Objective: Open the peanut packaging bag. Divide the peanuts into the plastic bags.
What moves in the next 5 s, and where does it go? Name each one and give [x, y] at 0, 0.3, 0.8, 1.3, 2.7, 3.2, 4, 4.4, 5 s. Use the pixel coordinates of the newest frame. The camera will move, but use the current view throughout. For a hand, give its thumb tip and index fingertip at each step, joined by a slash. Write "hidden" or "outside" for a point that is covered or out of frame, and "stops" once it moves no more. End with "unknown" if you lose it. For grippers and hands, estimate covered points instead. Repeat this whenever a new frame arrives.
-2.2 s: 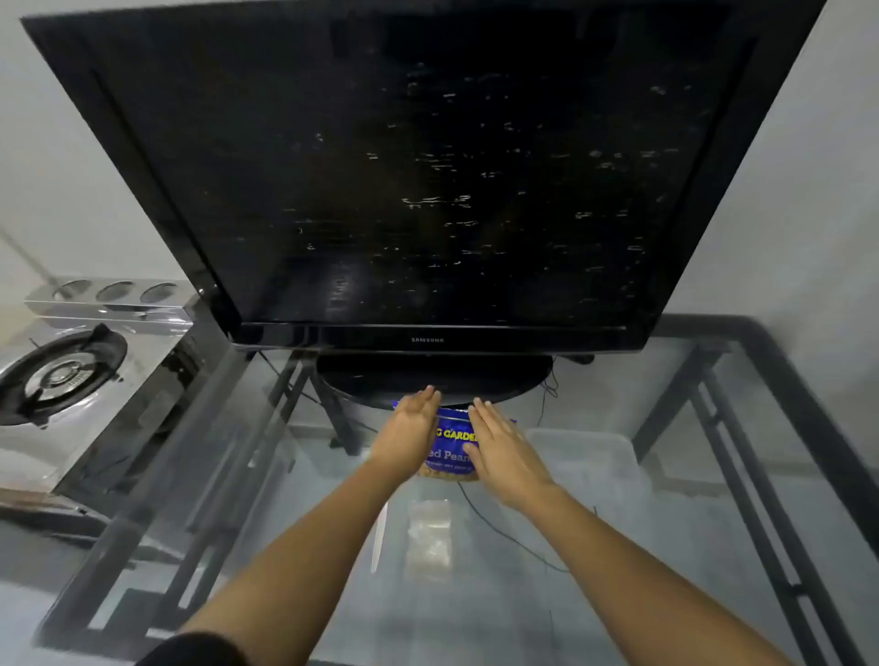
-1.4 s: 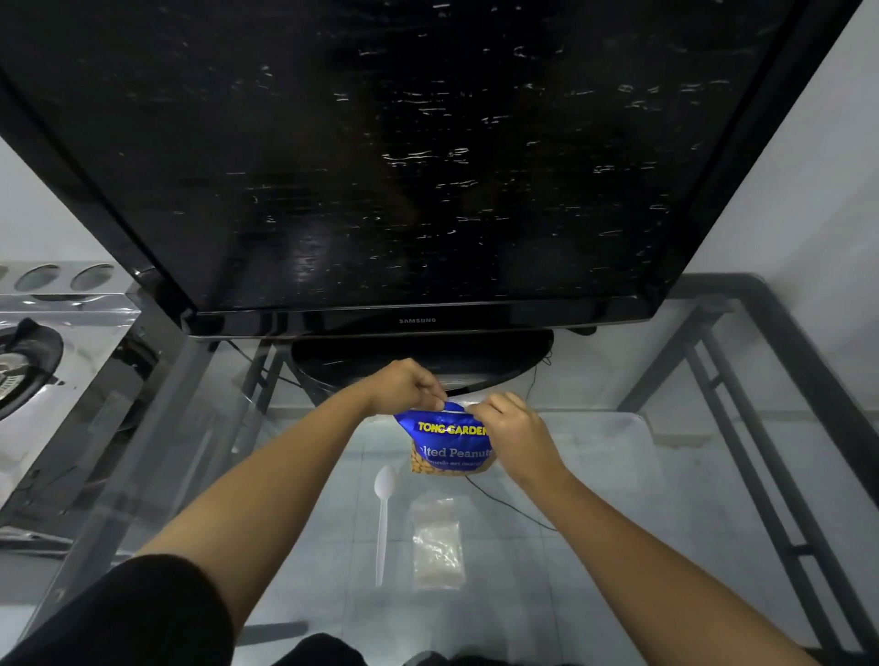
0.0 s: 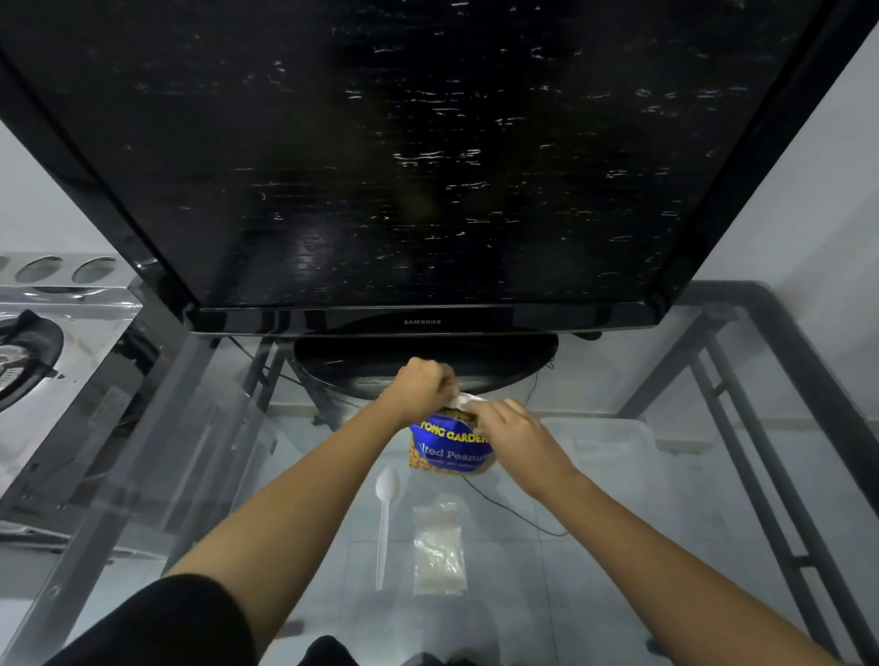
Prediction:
white plastic spoon: [383, 522] [383, 522] [383, 522] [383, 522] [437, 401] stops
small clear plastic bag: [439, 548] [439, 548] [439, 548] [439, 548] [439, 548] [439, 548] [454, 515] [462, 476] [470, 435]
left hand: [450, 386]/[450, 392] [454, 371]/[454, 370] [434, 428]/[435, 384] [385, 507]/[368, 501] [433, 368]/[411, 352] [428, 525]/[427, 506] [416, 490]/[434, 489] [425, 475]/[435, 466] [421, 421]/[428, 429]
right hand: [470, 451]/[470, 411] [473, 454]/[472, 454] [471, 440]/[486, 389] [469, 437]/[485, 386] [472, 426]/[490, 376] [477, 543]/[487, 501] [469, 531]/[479, 502] [495, 489]/[506, 439] [499, 431]/[529, 366]

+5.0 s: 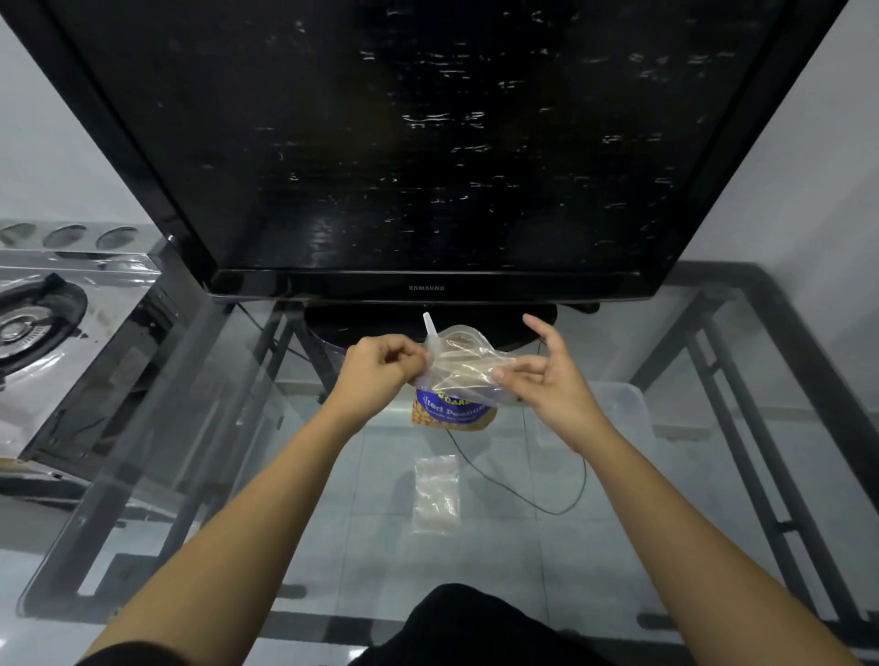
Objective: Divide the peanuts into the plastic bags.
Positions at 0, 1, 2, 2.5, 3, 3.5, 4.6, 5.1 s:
white plastic spoon: [433, 334] [433, 334] [444, 350] [439, 357] [419, 320] [463, 272] [444, 349] [418, 324]
small clear plastic bag: [467, 371] [471, 368] [507, 366] [508, 368] [499, 353] [485, 327] [513, 360] [499, 353]
left hand: [422, 361]/[429, 366] [445, 363]/[456, 365] [448, 321]/[441, 331] [408, 333]/[413, 346] [377, 295]/[384, 303] [449, 235]/[442, 255] [416, 324]/[420, 336] [379, 292]/[386, 300]
right hand: [494, 370]/[524, 315] [454, 393]/[468, 334] [485, 375]/[501, 344] [484, 378]/[498, 347] [475, 370]/[494, 335] [457, 332]/[485, 303] [494, 361]/[510, 340] [475, 363]/[495, 336]

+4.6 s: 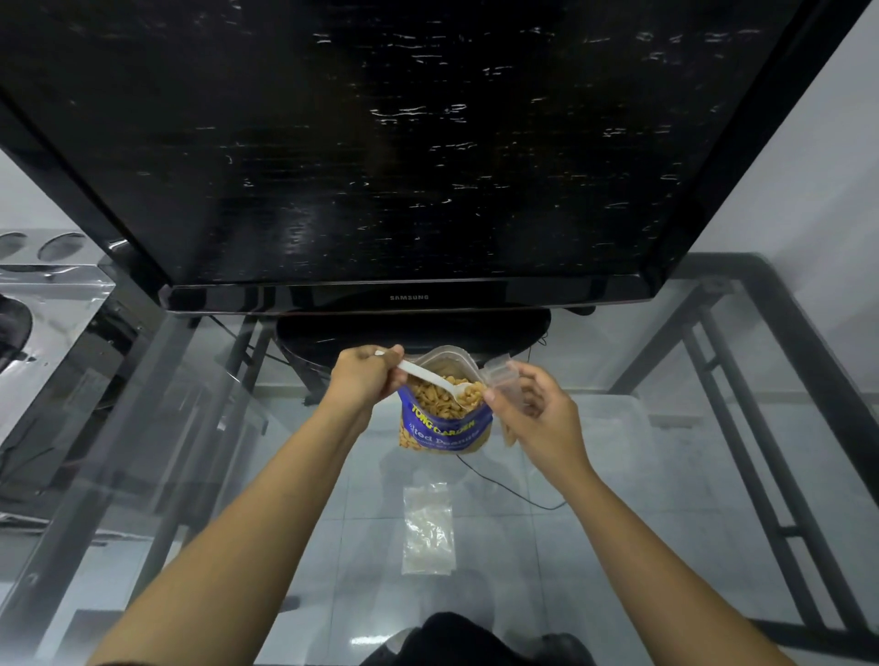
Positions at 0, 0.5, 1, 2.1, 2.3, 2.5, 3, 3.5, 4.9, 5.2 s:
white plastic spoon: [430, 376] [400, 350] [438, 302] [408, 375] stops
small clear plastic bag: [508, 393] [491, 383] [468, 360] [518, 420] [532, 457] [548, 505] [558, 548] [567, 543] hidden [566, 546]
small clear plastic bag: [429, 529] [429, 529] [429, 529] [429, 529] [429, 529] [429, 529] [429, 529] [429, 529] [458, 487] [464, 470]
left hand: [397, 347]/[402, 361] [354, 313]/[362, 322] [438, 253]/[426, 278] [508, 449]/[508, 443] [520, 477]/[526, 476] [533, 525]/[540, 526] [545, 562]/[533, 540] [529, 538]/[513, 514] [414, 477]/[436, 478] [435, 464]/[441, 461]
right hand: [486, 394]/[503, 365] [465, 394]/[486, 360] [441, 364]/[470, 329] [529, 395]/[533, 391] [551, 439]/[551, 435] [573, 489]/[569, 486] [575, 538]/[580, 518] [578, 522]/[579, 510] [479, 500]/[486, 482] [494, 470]/[494, 435]

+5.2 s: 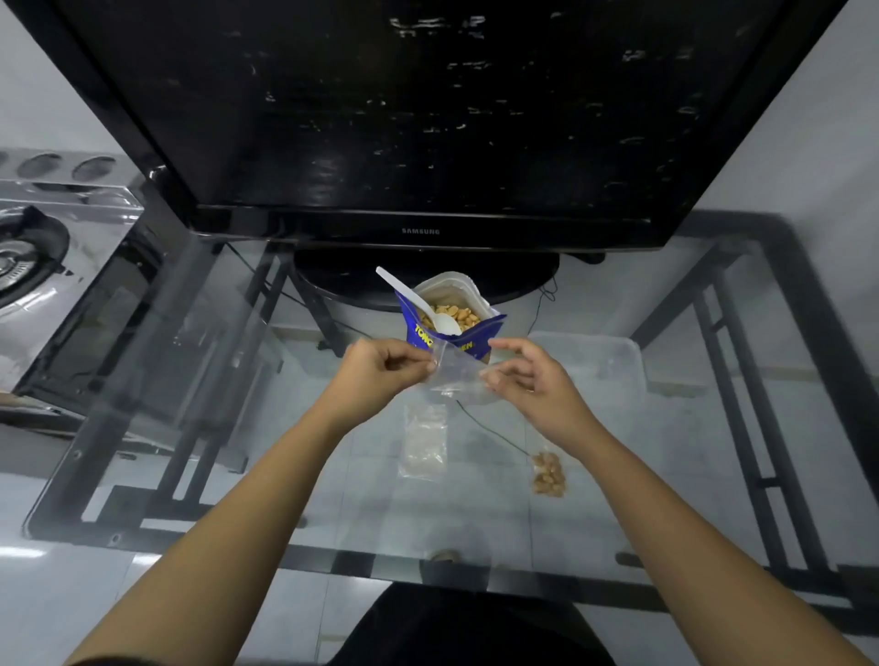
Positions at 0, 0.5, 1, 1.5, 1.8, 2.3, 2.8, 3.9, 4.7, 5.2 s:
white plastic spoon: [419, 301] [419, 301] [419, 301] [422, 304] [429, 286] [427, 309] [434, 308] [421, 243] [437, 286] [429, 296]
small clear plastic bag: [457, 373] [468, 330] [462, 315] [501, 302] [502, 312] [502, 312] [504, 315] [471, 293] [495, 310] [503, 306]
left hand: [431, 368]/[437, 364] [425, 317]/[430, 320] [431, 310]/[442, 310] [391, 262]/[383, 273] [422, 250]/[419, 263] [398, 275]/[408, 284] [403, 283]/[414, 289] [400, 203]/[407, 217] [417, 260]/[424, 270] [386, 268]/[395, 277]
right hand: [485, 376]/[488, 346] [504, 320]/[513, 292] [434, 344]/[453, 280] [471, 312]/[490, 279] [473, 325]/[486, 298] [475, 329]/[488, 299] [477, 331]/[491, 299] [440, 300]/[462, 271] [473, 313]/[489, 296] [481, 310]/[501, 287]

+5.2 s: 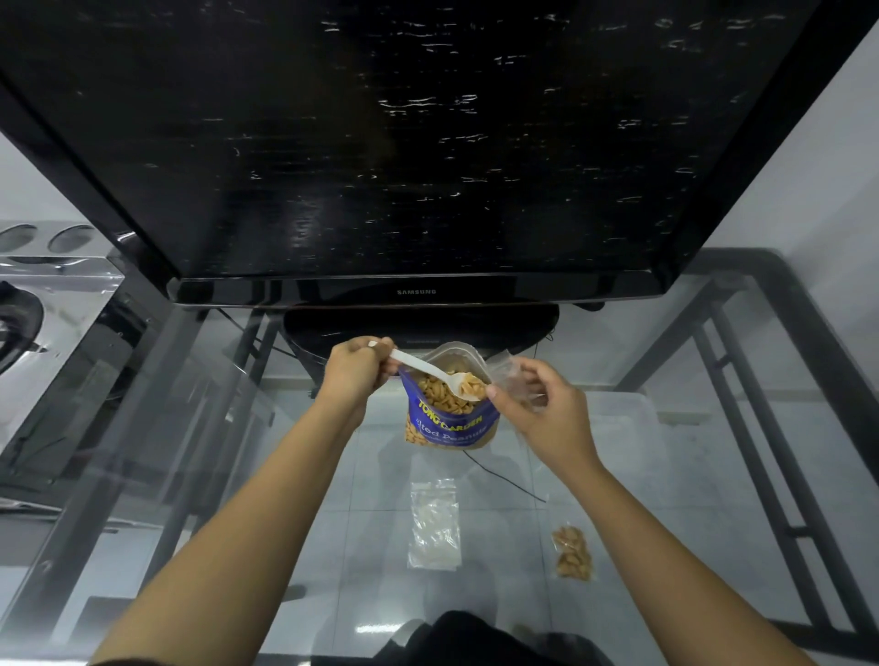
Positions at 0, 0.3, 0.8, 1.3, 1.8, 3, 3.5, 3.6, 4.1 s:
white plastic spoon: [431, 369] [402, 348] [406, 301] [427, 371] stops
small clear plastic bag: [514, 383] [498, 381] [482, 366] [526, 407] [591, 486] [562, 539] [571, 544] stops
left hand: [384, 343]/[394, 351] [352, 317]/[361, 321] [358, 269]/[372, 284] [420, 361]/[397, 335] [598, 508]/[599, 511] [501, 514]/[486, 501] [428, 523]/[430, 492] [432, 512]/[432, 475] [438, 507]/[434, 501]
right hand: [491, 389]/[509, 360] [474, 389]/[494, 360] [458, 373]/[486, 340] [525, 384]/[546, 391] [616, 462]/[624, 463] [558, 519]/[554, 514] [473, 554]/[489, 499] [477, 555]/[490, 501] [465, 533]/[476, 501]

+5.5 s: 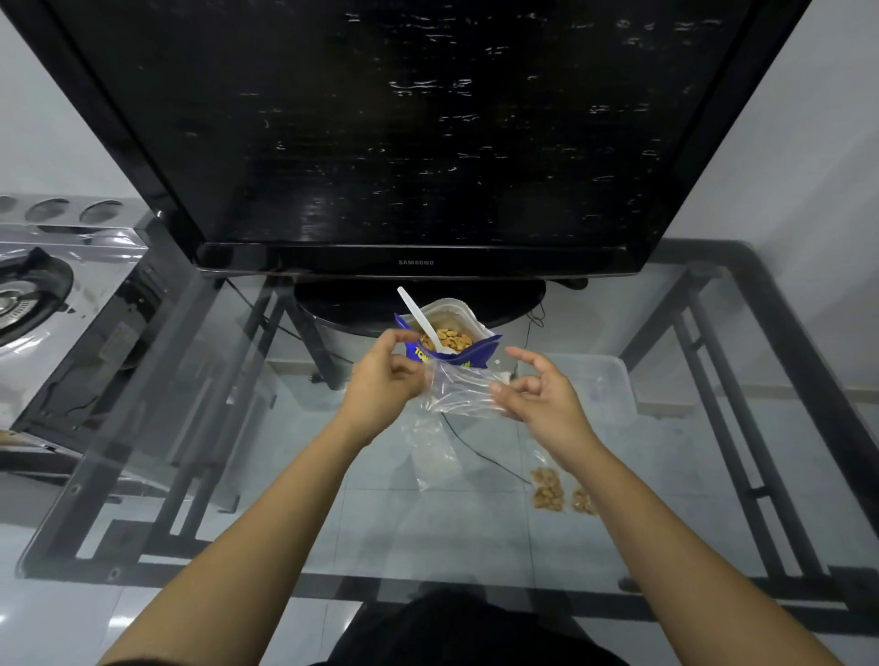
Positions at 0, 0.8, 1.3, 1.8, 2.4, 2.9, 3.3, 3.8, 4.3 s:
white plastic spoon: [422, 321] [422, 321] [422, 321] [426, 326] [429, 332] [434, 333] [420, 323] [394, 294] [411, 234]
small clear plastic bag: [463, 389] [467, 362] [469, 342] [497, 328] [496, 331] [496, 330] [500, 322] [465, 311] [468, 289]
left hand: [426, 373]/[417, 339] [438, 349]/[419, 304] [445, 339]/[433, 297] [413, 295]/[398, 296] [418, 310]/[420, 312] [404, 309]/[415, 316] [377, 304]/[387, 306] [356, 271]/[364, 271] [380, 199]/[386, 208]
right hand: [492, 383]/[505, 347] [439, 394]/[464, 312] [442, 368]/[459, 323] [466, 351]/[483, 322] [468, 351]/[483, 324] [469, 349]/[483, 325] [475, 342]/[494, 313] [443, 335]/[465, 307] [443, 303]/[469, 282]

